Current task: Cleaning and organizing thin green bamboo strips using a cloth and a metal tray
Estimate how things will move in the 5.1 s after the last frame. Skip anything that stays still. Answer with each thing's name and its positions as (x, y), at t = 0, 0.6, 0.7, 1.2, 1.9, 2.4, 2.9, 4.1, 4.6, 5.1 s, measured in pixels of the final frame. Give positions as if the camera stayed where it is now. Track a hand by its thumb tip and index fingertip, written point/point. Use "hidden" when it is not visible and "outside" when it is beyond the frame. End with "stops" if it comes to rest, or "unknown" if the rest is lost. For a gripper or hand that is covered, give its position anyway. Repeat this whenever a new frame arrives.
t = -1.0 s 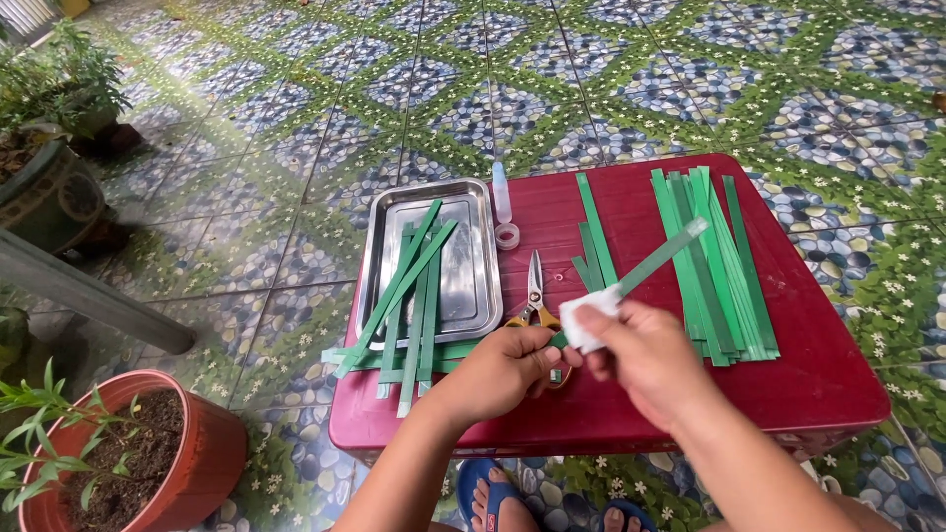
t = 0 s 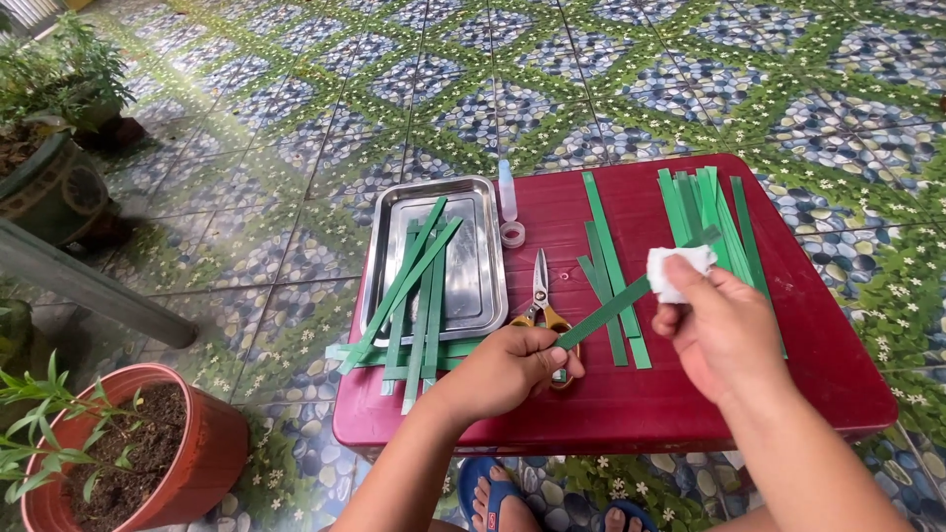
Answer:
thin green bamboo strip: (636, 291) (640, 284) (637, 282) (636, 294) (637, 291) (644, 288) (641, 288) (572, 249) (635, 286) (619, 286)
small white cloth: (677, 272) (588, 328) (583, 334) (678, 277) (691, 272) (608, 317) (604, 321) (607, 398) stops
left hand: (564, 351)/(562, 383) (552, 325)/(551, 371) (551, 326)/(556, 359) (556, 331)/(565, 344) (557, 329)/(559, 351) (556, 329)/(566, 344) (551, 329)/(560, 344) (533, 313)/(556, 330) (561, 341)/(565, 364) (535, 330)/(531, 334)
right hand: (667, 256)/(673, 281) (572, 316)/(584, 338) (563, 317)/(577, 341) (666, 257)/(671, 281) (677, 262)/(676, 263) (598, 297)/(605, 316) (590, 307)/(599, 325) (589, 358)/(592, 328) (624, 291)/(629, 322) (690, 259)/(688, 257)

